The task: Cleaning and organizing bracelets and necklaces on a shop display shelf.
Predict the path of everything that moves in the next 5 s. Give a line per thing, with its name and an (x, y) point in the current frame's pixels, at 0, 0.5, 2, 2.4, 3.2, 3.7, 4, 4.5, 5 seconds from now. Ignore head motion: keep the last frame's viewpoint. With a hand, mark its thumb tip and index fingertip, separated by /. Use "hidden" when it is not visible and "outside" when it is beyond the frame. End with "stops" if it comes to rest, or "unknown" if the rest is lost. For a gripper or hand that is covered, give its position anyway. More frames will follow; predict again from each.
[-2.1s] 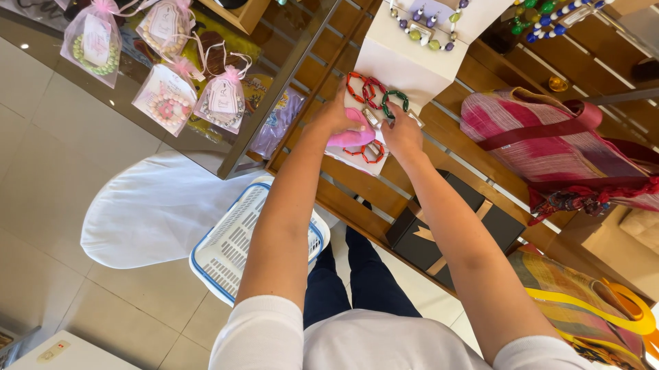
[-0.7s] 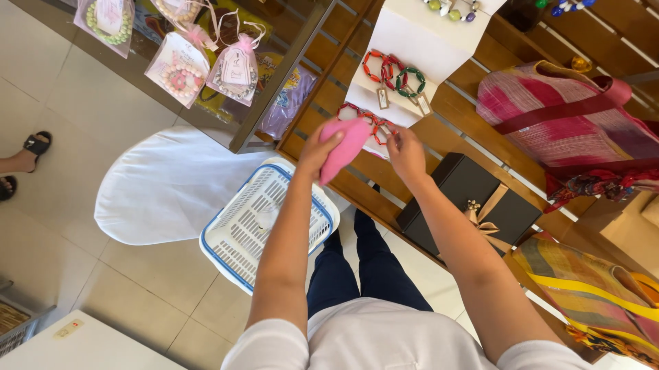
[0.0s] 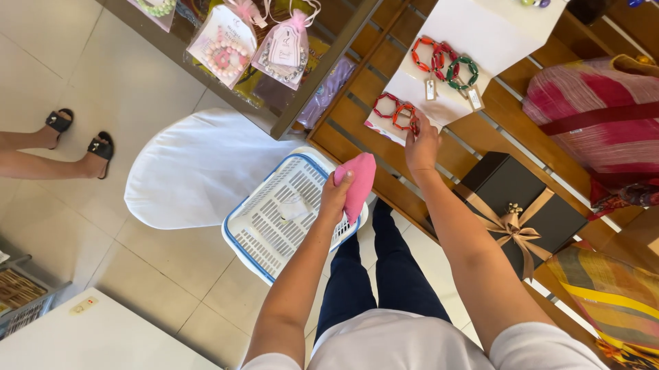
pink cloth: (356, 183) (356, 188) (415, 290) (406, 321) (366, 301) (314, 237) (315, 219) (314, 221) (381, 261)
orange-red beaded bracelet with tag: (415, 124) (398, 111) (468, 291) (449, 321) (394, 274) (343, 217) (337, 192) (336, 200) (336, 200)
dark red beaded bracelet: (386, 106) (386, 106) (471, 301) (452, 330) (395, 278) (343, 218) (337, 192) (336, 200) (336, 200)
red beaded bracelet: (404, 116) (395, 112) (478, 325) (457, 352) (396, 286) (343, 220) (337, 194) (335, 201) (335, 201)
left hand: (357, 170)/(349, 170) (356, 175)/(350, 176) (419, 286)/(409, 266) (409, 322)/(396, 302) (370, 298)/(359, 286) (313, 235)/(304, 226) (315, 217)/(306, 208) (314, 222)/(303, 210) (385, 265)/(374, 244)
right hand: (409, 133)/(416, 114) (388, 120)/(399, 98) (462, 320)/(480, 294) (449, 358)/(458, 330) (387, 304)/(395, 279) (334, 237)/(344, 214) (337, 208)/(336, 189) (355, 223)/(354, 209) (394, 263)/(405, 244)

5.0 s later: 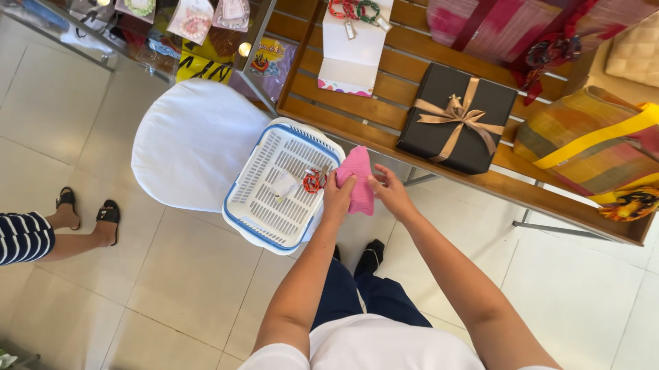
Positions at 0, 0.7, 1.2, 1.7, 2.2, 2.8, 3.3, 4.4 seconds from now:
pink cloth: (356, 179) (371, 135) (346, 85) (369, 72) (336, 66) (363, 78) (361, 82) (287, 162)
left hand: (358, 177)/(347, 170) (379, 123)/(364, 113) (349, 77)/(340, 64) (370, 78)/(369, 58) (335, 66)/(333, 55) (352, 82)/(362, 64) (366, 89)/(359, 70) (286, 164)/(274, 157)
right hand: (367, 176)/(375, 166) (375, 120)/(379, 122) (397, 82)/(396, 82) (395, 70)/(386, 73) (398, 72)/(388, 78) (398, 78)/(389, 80) (394, 76)/(385, 77) (326, 144)/(325, 142)

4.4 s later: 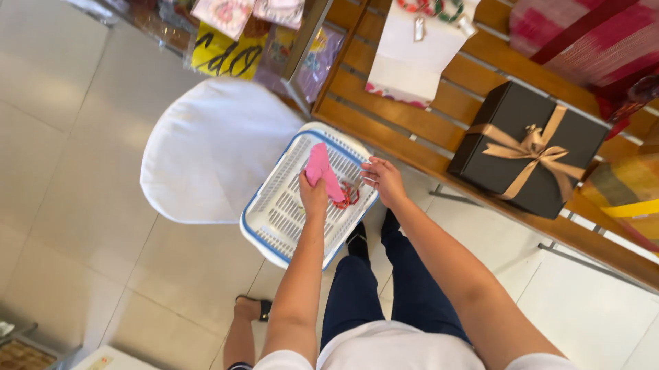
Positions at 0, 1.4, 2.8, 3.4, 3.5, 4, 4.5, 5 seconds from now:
small white cloth: hidden (301, 211) (438, 265) outside outside outside outside outside
orange-red beaded bracelet with tag: (346, 195) (332, 200) (522, 289) outside outside outside outside outside
left hand: (325, 180)/(311, 167) (305, 213)/(299, 209) (458, 301)/(460, 281) outside outside outside outside outside
right hand: (374, 162)/(372, 158) (336, 200)/(337, 199) (548, 332)/(528, 330) outside outside outside outside outside

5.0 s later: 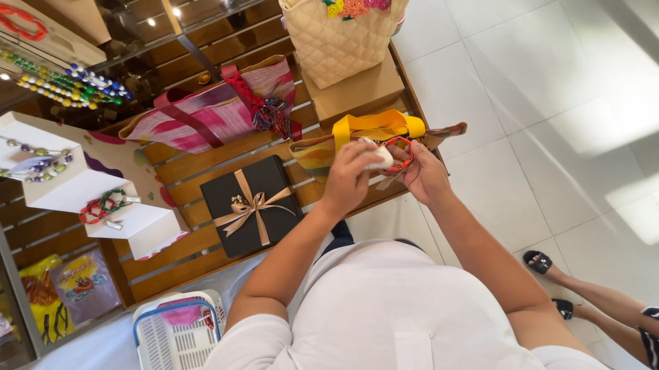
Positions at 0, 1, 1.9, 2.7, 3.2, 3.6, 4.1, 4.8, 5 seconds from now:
small white cloth: (378, 156) (393, 138) (376, 98) (370, 119) (396, 95) (430, 105) (416, 94) (375, 115) (369, 130)
orange-red beaded bracelet with tag: (396, 154) (414, 110) (398, 123) (398, 113) (401, 109) (422, 99) (420, 105) (401, 117) (387, 120)
left hand: (367, 162)/(384, 160) (395, 130)/(386, 111) (372, 113)/(377, 83) (358, 131)/(377, 117) (380, 110)/(402, 97) (426, 118)/(440, 111) (412, 110)/(429, 99) (370, 126)/(379, 104) (372, 134)/(377, 114)
right hand: (419, 143)/(410, 150) (420, 121)/(414, 117) (397, 117)/(395, 110) (404, 102)/(395, 91) (413, 95)/(403, 88) (436, 87)/(418, 85) (429, 99)/(417, 88) (399, 117)/(393, 105) (386, 118)/(377, 108)

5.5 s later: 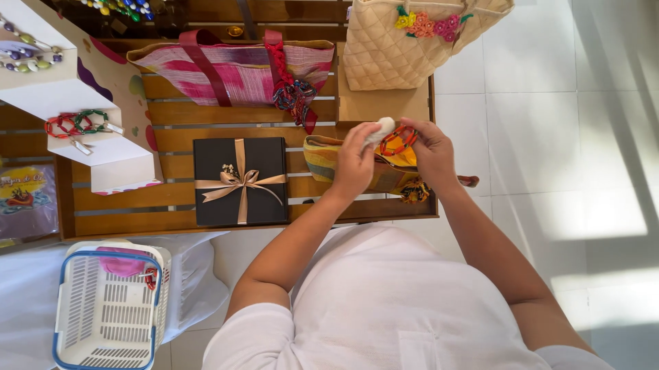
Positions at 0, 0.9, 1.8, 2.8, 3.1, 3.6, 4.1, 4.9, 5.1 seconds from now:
small white cloth: (380, 131) (427, 149) (485, 186) (295, 235) (282, 236) (303, 234) (186, 213) (142, 195) (132, 190)
orange-red beaded bracelet with tag: (397, 141) (427, 160) (493, 191) (333, 217) (309, 220) (301, 188) (208, 192) (137, 178) (144, 168)
left hand: (370, 141)/(383, 123) (404, 161)/(436, 150) (466, 199)/(493, 182) (295, 242)/(295, 221) (282, 242)/(280, 224) (287, 225)/(298, 219) (185, 211)/(188, 208) (129, 176)/(140, 179) (133, 168)/(146, 173)
right hand: (407, 133)/(404, 118) (440, 151)/(437, 140) (495, 176)/(483, 168) (337, 206)/(336, 199) (314, 210)/(316, 203) (305, 168)/(302, 174) (195, 182)/(193, 182) (148, 170)/(151, 167) (162, 161)/(168, 154)

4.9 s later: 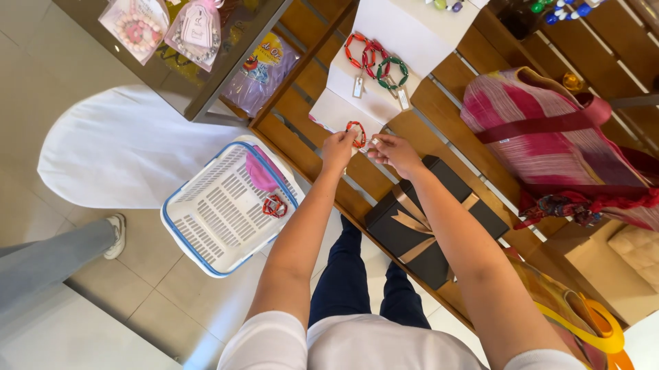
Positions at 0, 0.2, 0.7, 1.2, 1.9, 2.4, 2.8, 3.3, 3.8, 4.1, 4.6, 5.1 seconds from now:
small white cloth: (346, 156) (346, 147) (345, 120) (356, 122) (344, 215) (304, 267) (231, 243) (241, 221) (232, 223) (223, 231) (267, 287) outside
orange-red beaded bracelet with tag: (355, 135) (363, 126) (370, 118) (373, 115) (334, 114) stops
dark red beaded bracelet: (275, 206) (275, 206) (275, 206) (275, 206) (275, 206) (275, 206) (275, 206) (275, 206) (264, 195) (268, 203) (335, 296) outside
left hand: (357, 132)/(357, 139) (364, 125)/(362, 133) (354, 130)/(352, 121) (366, 132)/(366, 122) (339, 217)/(344, 211) (299, 264)/(301, 255) (226, 243)/(220, 234) (236, 220)/(235, 210) (227, 223)/(227, 212) (219, 232)/(219, 220) (258, 285)/(260, 260) outside
right hand: (376, 143)/(374, 136) (386, 137)/(389, 130) (393, 134)/(390, 133) (388, 133)/(386, 130) (373, 216)/(369, 205) (342, 259)/(338, 251) (271, 227)/(269, 222) (272, 200)/(272, 193) (252, 210)/(263, 207) (246, 217)/(255, 219) (318, 321)/(315, 321) outside

